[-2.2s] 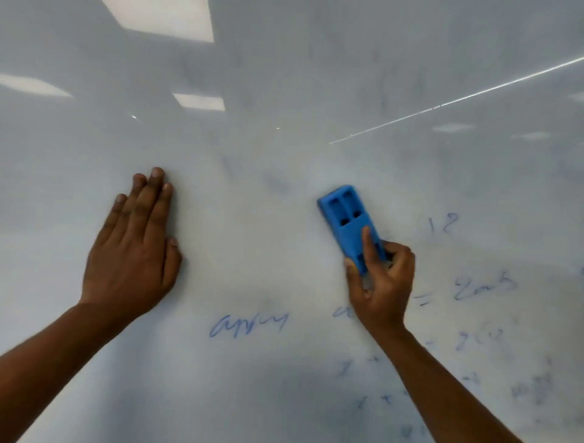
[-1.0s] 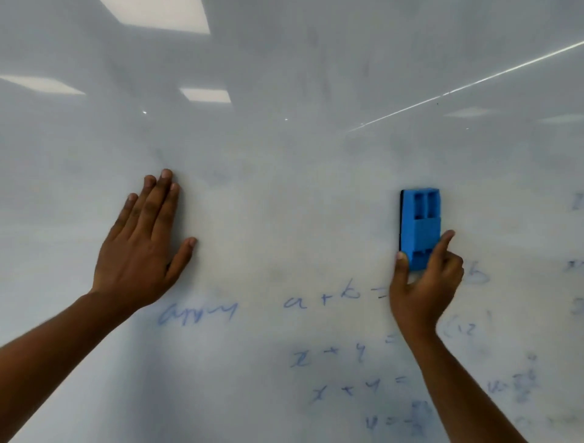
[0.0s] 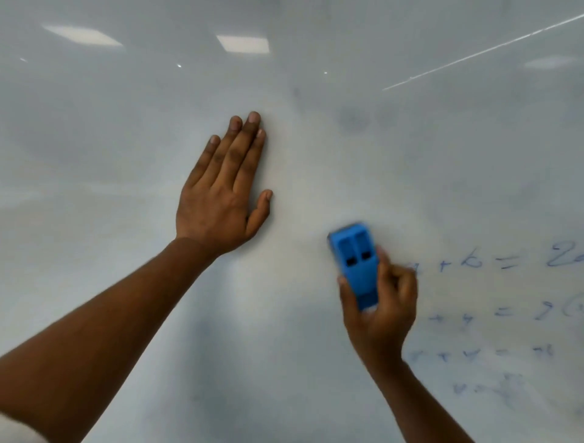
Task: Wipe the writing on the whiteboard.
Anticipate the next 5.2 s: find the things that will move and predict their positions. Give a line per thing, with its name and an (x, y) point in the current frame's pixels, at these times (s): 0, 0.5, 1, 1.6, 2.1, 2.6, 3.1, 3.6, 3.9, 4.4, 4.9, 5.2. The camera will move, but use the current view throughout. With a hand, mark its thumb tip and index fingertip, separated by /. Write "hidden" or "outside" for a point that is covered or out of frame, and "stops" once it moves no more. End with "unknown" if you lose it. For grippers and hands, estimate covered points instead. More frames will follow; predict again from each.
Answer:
blue whiteboard eraser: (358, 266) (393, 275) (420, 287) (534, 243) (527, 244) (560, 261) outside outside (550, 296) (561, 340) (523, 344) (544, 281)
left hand: (263, 180)/(248, 124) (260, 179)/(244, 125) (289, 241)/(281, 192) (383, 234)/(389, 190) (397, 229)/(399, 183) (393, 230)/(397, 186) (388, 261)/(400, 213) (454, 223)/(464, 173) (504, 228)/(519, 183) (496, 239)/(509, 197) (481, 253)/(493, 212) (408, 259)/(412, 214)
right hand: (346, 275)/(381, 249) (382, 285)/(419, 262) (418, 296)/(448, 266) (518, 251)/(561, 234) (516, 255)/(558, 227) (543, 270)/(582, 247) (573, 264)/outside outside (544, 307)/(577, 275) (561, 344)/(577, 319) (529, 352)/(542, 323) (535, 291)/(572, 273)

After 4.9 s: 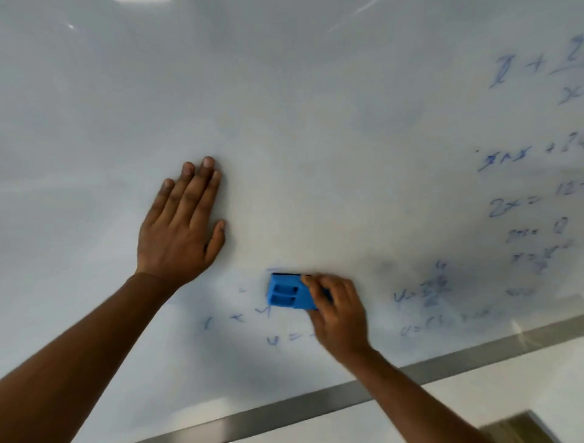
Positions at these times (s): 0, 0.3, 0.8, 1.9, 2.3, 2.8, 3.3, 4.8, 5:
blue whiteboard eraser: (302, 292) (291, 230) (282, 257) (150, 345) (219, 304) (312, 289) (366, 280) (320, 338) (283, 351)
left hand: (215, 212)/(200, 166) (133, 233)/(95, 184) (83, 260)/(43, 219) (82, 260)/(40, 222) (82, 263)/(43, 223) (119, 259)/(98, 215) (196, 224)/(190, 179) (196, 225)/(190, 184) (193, 224)/(191, 184)
right hand: (314, 298)/(314, 269) (282, 242)/(314, 217) (264, 264)/(297, 254) (171, 344)/(150, 324) (210, 317)/(234, 298) (293, 294)/(322, 287) (350, 288)/(380, 279) (311, 334)/(334, 340) (272, 345)/(297, 352)

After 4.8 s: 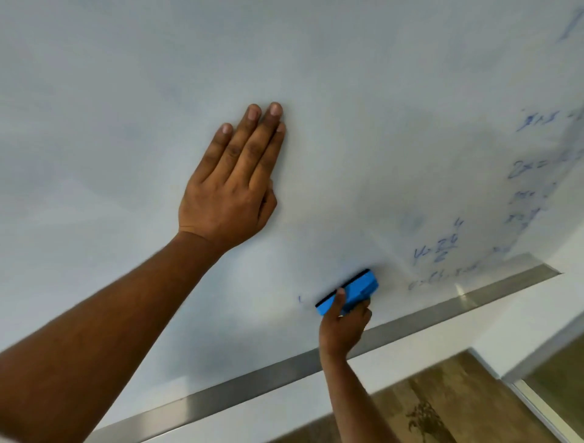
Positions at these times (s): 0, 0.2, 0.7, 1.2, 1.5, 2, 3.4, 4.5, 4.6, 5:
blue whiteboard eraser: (348, 293) (314, 307) (302, 324) (313, 318) (345, 232) (401, 232) (424, 257) (420, 265) (412, 233) (421, 241)
left hand: (257, 168)/(267, 114) (255, 167)/(268, 114) (258, 173)/(270, 118) (258, 170)/(269, 117) (259, 173)/(267, 117) (370, 164)/(392, 112) (391, 159)/(415, 111) stops
right hand: (342, 289)/(358, 295) (306, 302)/(324, 307) (299, 321)/(312, 337) (306, 315)/(326, 332) (328, 237)/(369, 231) (390, 233)/(424, 231) (413, 256)/(451, 257) (424, 256)/(426, 268) (406, 224)/(423, 227) (420, 229)/(430, 238)

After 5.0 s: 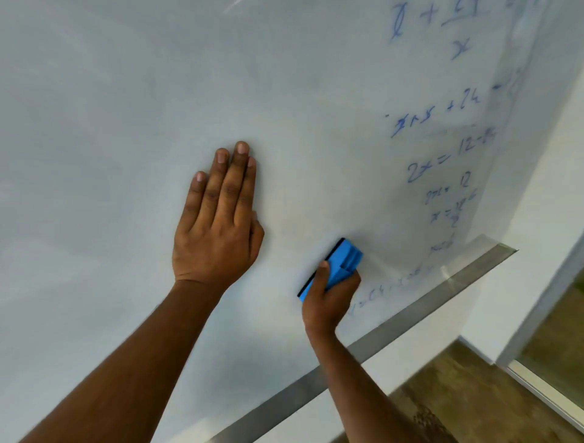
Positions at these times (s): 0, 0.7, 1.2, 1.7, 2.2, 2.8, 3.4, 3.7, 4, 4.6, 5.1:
blue whiteboard eraser: (330, 271) (317, 270) (333, 286) (350, 316) (309, 318) (295, 329) (335, 331) (307, 342) (310, 336) (329, 256) (277, 161)
left hand: (241, 206)/(238, 156) (239, 208)/(237, 159) (240, 206)/(235, 157) (242, 208)/(237, 160) (243, 209)/(239, 161) (240, 210)/(236, 160) (244, 212)/(238, 164) (244, 213)/(241, 167) (246, 217)/(242, 170) (217, 184)/(189, 109) (201, 36)/outside
right hand: (324, 260)/(343, 264) (306, 259)/(328, 261) (331, 274)/(345, 282) (353, 306)/(362, 318) (307, 308)/(319, 315) (302, 314)/(303, 320) (341, 318)/(331, 329) (314, 326)/(306, 336) (319, 320)/(311, 332) (328, 231)/(342, 251) (243, 158)/(283, 143)

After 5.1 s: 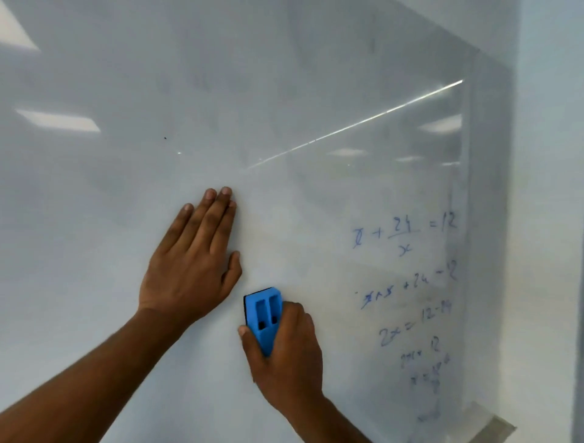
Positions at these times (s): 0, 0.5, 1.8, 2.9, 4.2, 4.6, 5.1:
blue whiteboard eraser: (267, 327) (260, 268) (318, 179) (312, 244) (404, 236) (407, 245) (405, 266)
left hand: (232, 247)/(221, 196) (118, 243)/(95, 181) (91, 241)/(59, 176) (205, 241)/(192, 191) (330, 208)/(330, 170) (333, 207)/(332, 168) (365, 205)/(366, 167)
right hand: (242, 325)/(274, 310) (249, 278)/(271, 231) (303, 169)/(338, 149) (302, 251)/(331, 219) (393, 233)/(407, 222) (397, 244)/(410, 230) (398, 268)/(406, 250)

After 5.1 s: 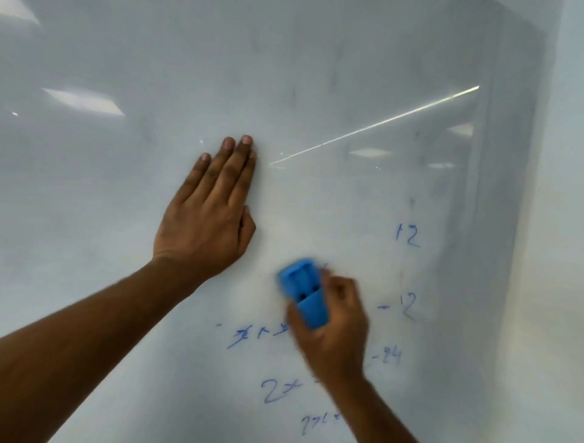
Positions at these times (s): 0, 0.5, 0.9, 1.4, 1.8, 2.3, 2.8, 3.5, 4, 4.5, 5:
blue whiteboard eraser: (308, 297) (288, 326) (279, 333) (326, 292) (370, 272) (367, 277) (379, 265) (408, 217) (409, 219) (337, 201) (243, 357)
left hand: (242, 200)/(242, 144) (243, 201)/(241, 150) (242, 202)/(241, 150) (241, 203)/(240, 152) (242, 203)/(243, 152) (244, 206)/(244, 155) (243, 205)/(244, 155) (242, 205)/(241, 155) (189, 224)/(179, 164) (123, 232)/(115, 174) (117, 271)/(110, 217)
right hand: (291, 300)/(320, 273) (272, 329)/(297, 295) (264, 338)/(291, 303) (309, 293)/(332, 263) (354, 268)/(377, 253) (353, 274)/(376, 257) (365, 258)/(385, 245) (403, 196)/(414, 203) (408, 192)/(415, 209) (319, 185)/(350, 173) (227, 357)/(236, 317)

